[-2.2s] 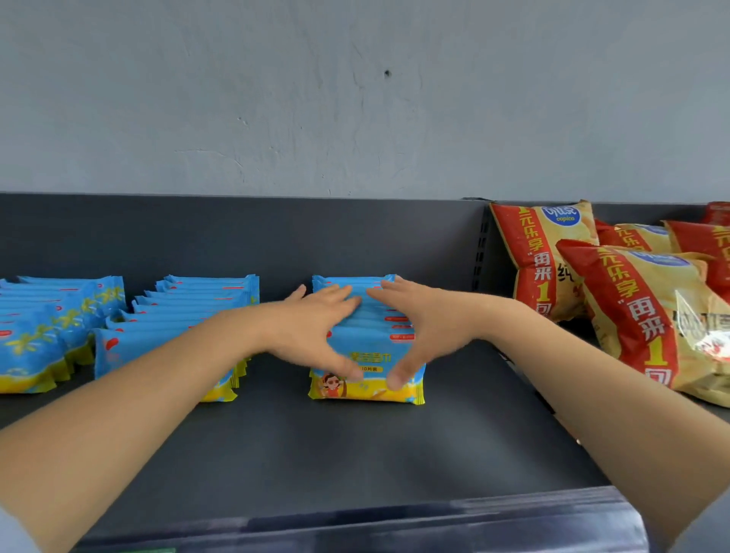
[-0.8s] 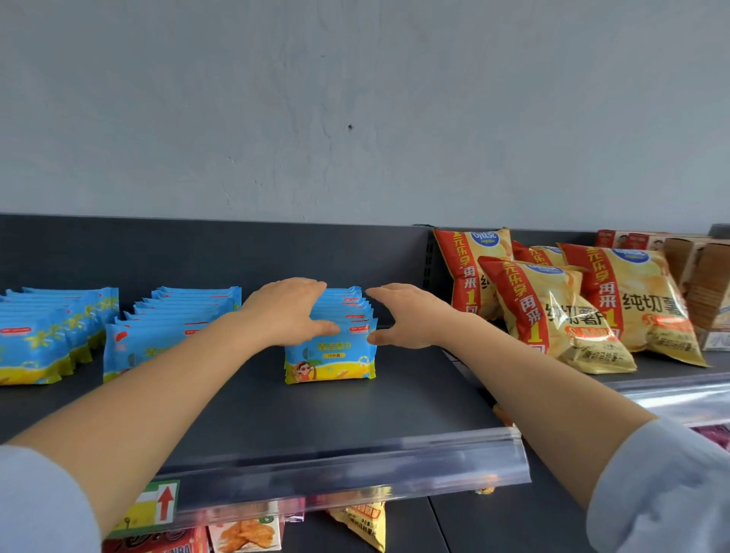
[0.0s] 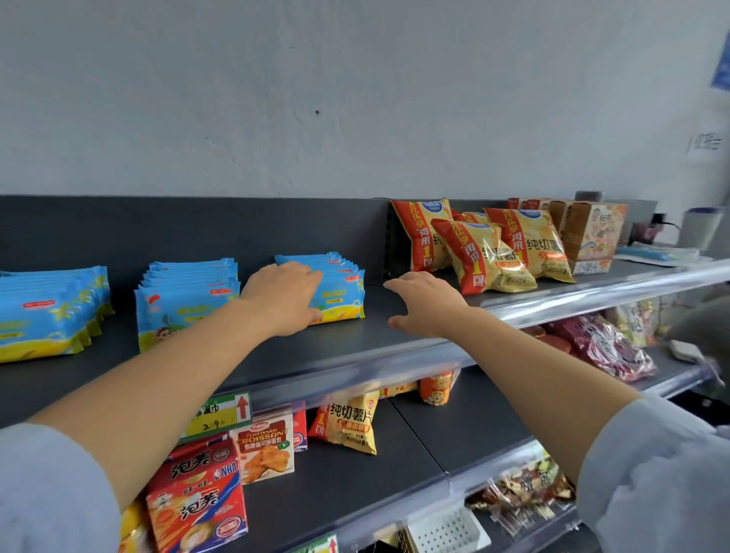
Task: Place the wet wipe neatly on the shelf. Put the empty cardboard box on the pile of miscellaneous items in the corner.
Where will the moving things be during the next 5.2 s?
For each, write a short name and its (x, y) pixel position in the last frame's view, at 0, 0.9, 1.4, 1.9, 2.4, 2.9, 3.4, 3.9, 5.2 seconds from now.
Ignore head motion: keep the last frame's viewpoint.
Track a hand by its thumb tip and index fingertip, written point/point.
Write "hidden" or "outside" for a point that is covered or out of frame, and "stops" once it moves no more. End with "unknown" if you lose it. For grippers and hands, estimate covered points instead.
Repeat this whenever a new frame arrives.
left hand: (328, 306)/(315, 286) (521, 408)/(515, 371) (650, 540)/(631, 489) outside outside outside outside outside unknown
right hand: (387, 317)/(384, 277) (617, 442)/(605, 395) outside outside outside outside outside outside unknown

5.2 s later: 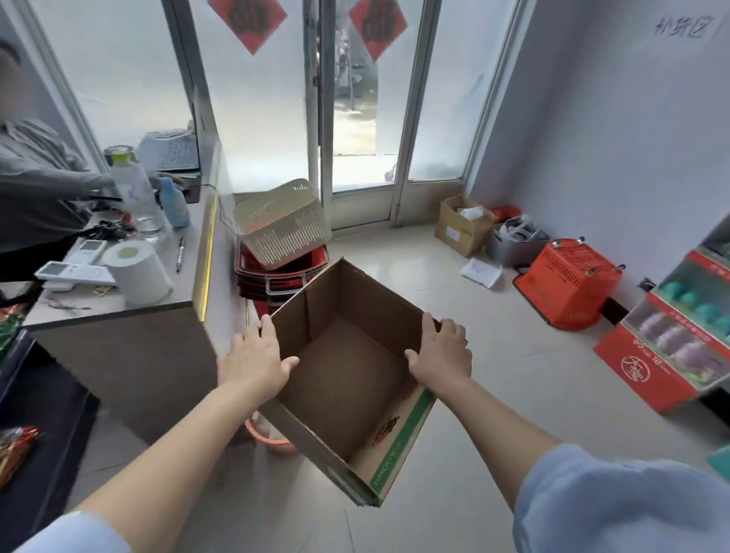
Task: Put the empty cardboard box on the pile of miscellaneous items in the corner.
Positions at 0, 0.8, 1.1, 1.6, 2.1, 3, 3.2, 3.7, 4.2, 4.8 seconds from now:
empty cardboard box with green stripe: (348, 380) (462, 285) (495, 263) (553, 240) (594, 217) (628, 200) (624, 201) (614, 208) (602, 227) (597, 235)
left hand: (298, 351)/(263, 310) (445, 236)/(425, 212) (483, 215)/(466, 198) (548, 194)/(532, 181) (590, 176)/(575, 164) (620, 165)/(609, 156) (616, 168)/(605, 162) (604, 181)/(593, 175) (592, 205)/(582, 198) (588, 216)/(578, 207)
right hand: (407, 346)/(430, 310) (520, 262)/(543, 247) (553, 241)/(576, 228) (612, 218)/(634, 207) (651, 196)/(670, 189) (675, 180)/(687, 174) (668, 182)/(679, 176) (650, 191)/(659, 187) (635, 215)/(641, 210) (625, 224)/(633, 219)

